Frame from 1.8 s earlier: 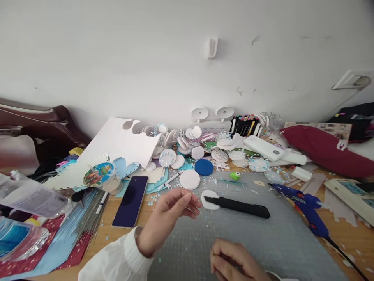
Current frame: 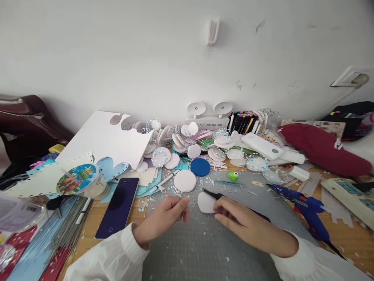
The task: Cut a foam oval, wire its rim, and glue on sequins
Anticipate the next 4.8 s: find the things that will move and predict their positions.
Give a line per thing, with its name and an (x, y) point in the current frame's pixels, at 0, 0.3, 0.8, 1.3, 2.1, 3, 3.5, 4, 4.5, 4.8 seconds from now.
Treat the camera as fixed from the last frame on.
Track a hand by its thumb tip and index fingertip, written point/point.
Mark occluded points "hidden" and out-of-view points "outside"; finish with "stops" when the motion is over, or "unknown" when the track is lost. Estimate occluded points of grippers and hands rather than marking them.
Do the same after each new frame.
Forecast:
thin silver wire: (189, 201) (195, 202) (192, 179) (192, 185) (192, 188) (190, 200) (192, 241) (192, 222) (191, 214) (195, 223)
left hand: (192, 197)/(186, 222) (194, 198)/(190, 224) (193, 176)/(193, 193) (194, 183)/(188, 202) (196, 189)/(194, 200) (193, 199)/(190, 209) (195, 237)/(186, 253) (187, 227)/(190, 219) (187, 217)/(193, 214) (197, 226)/(195, 240)
right hand: (215, 217)/(215, 218) (194, 214)/(191, 207) (196, 182)/(193, 181) (192, 187)/(193, 188) (193, 188)/(193, 190) (192, 200)/(191, 202) (202, 241)/(195, 253) (198, 217)/(195, 223) (197, 211)/(195, 217) (200, 215)/(198, 224)

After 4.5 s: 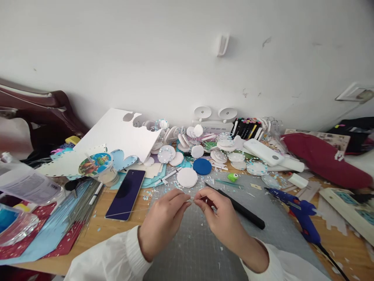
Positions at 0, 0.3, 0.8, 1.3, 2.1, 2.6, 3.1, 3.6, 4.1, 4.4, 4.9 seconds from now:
thin silver wire: (192, 201) (195, 207) (191, 205) (190, 204) (192, 211) (191, 204) (189, 205) (193, 207) (191, 217) (193, 209) (191, 212)
left hand: (188, 202)/(193, 202) (197, 209)/(194, 221) (190, 208)/(191, 216) (186, 206)/(191, 207) (190, 207)/(186, 219) (187, 201)/(183, 210) (183, 205)/(186, 204) (183, 220)/(191, 211) (189, 211)/(184, 221) (187, 206)/(183, 194) (184, 209)/(187, 204)
right hand: (197, 199)/(195, 203) (200, 201)/(197, 208) (195, 200)/(192, 205) (195, 199)/(191, 203) (194, 219)/(193, 219) (199, 207)/(197, 214) (199, 208)/(198, 215) (201, 209)/(201, 215) (199, 220)/(196, 226) (201, 211)/(200, 218) (200, 214)/(200, 220)

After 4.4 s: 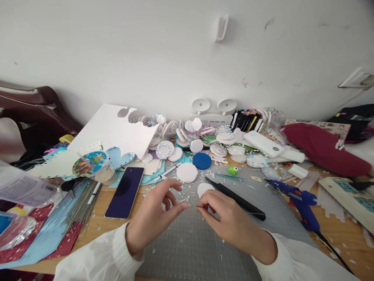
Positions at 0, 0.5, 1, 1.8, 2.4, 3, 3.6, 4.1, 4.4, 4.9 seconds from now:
thin silver wire: (193, 206) (191, 208) (196, 208) (199, 209) (191, 224) (216, 206) (215, 212) (220, 221) (222, 223) (222, 224)
left hand: (188, 203)/(183, 191) (184, 207)/(187, 201) (190, 216)/(186, 229) (188, 222)/(193, 224) (190, 211)/(183, 232) (139, 185)/(126, 174) (140, 181)/(124, 171) (118, 190)/(126, 182) (112, 187)/(120, 176) unknown
right hand: (202, 207)/(201, 214) (201, 210)/(201, 216) (205, 206)/(206, 212) (208, 211)/(204, 214) (210, 236)/(194, 227) (225, 208)/(221, 209) (225, 212)/(221, 216) (230, 220)/(227, 223) (233, 225)/(229, 226) (232, 225)/(229, 227)

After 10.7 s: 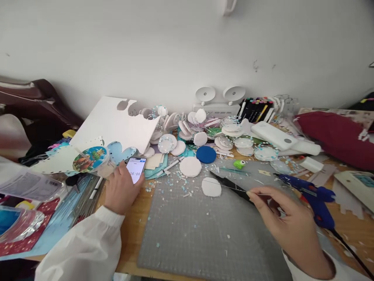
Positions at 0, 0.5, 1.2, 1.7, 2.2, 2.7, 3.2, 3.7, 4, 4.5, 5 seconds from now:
thin silver wire: (240, 191) (206, 207) (201, 216) (208, 211) (201, 215) (203, 222) (204, 218) (206, 224) (214, 215) (202, 221) (200, 216)
left hand: (142, 173)/(123, 161) (200, 210)/(203, 203) (189, 213)/(189, 220) (189, 226)/(200, 216) (186, 213)/(183, 232) (191, 213)/(187, 233) (184, 219)/(189, 204) (191, 226)/(189, 245) (162, 199)/(166, 190) (193, 228)/(192, 223) (187, 217)/(190, 216)
right hand: (252, 195)/(251, 196) (215, 204)/(213, 208) (211, 233)/(210, 224) (219, 211)/(216, 217) (216, 218)/(211, 223) (218, 224)/(214, 225) (217, 218)/(215, 225) (229, 240)/(216, 237) (239, 224)/(225, 224) (220, 225)/(212, 228) (217, 222)/(211, 219)

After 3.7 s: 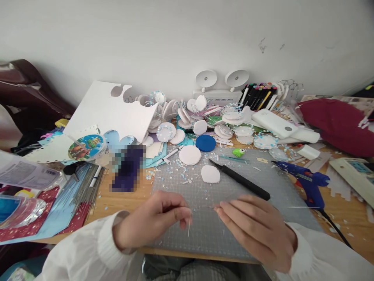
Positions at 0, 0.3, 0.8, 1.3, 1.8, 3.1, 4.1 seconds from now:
thin silver wire: (206, 208) (213, 200) (202, 205) (200, 200) (202, 197) (206, 209) (205, 197)
left hand: (191, 210)/(189, 226) (163, 185)/(166, 177) (193, 211)/(192, 207) (187, 202)/(190, 201) (185, 191)/(184, 201) (187, 199)/(182, 214) (181, 203)/(188, 196)
right hand: (228, 221)/(215, 219) (237, 207)/(224, 207) (219, 208)/(211, 211) (217, 206)/(211, 203) (220, 201)/(213, 203) (228, 210)/(218, 209) (219, 194)/(222, 203)

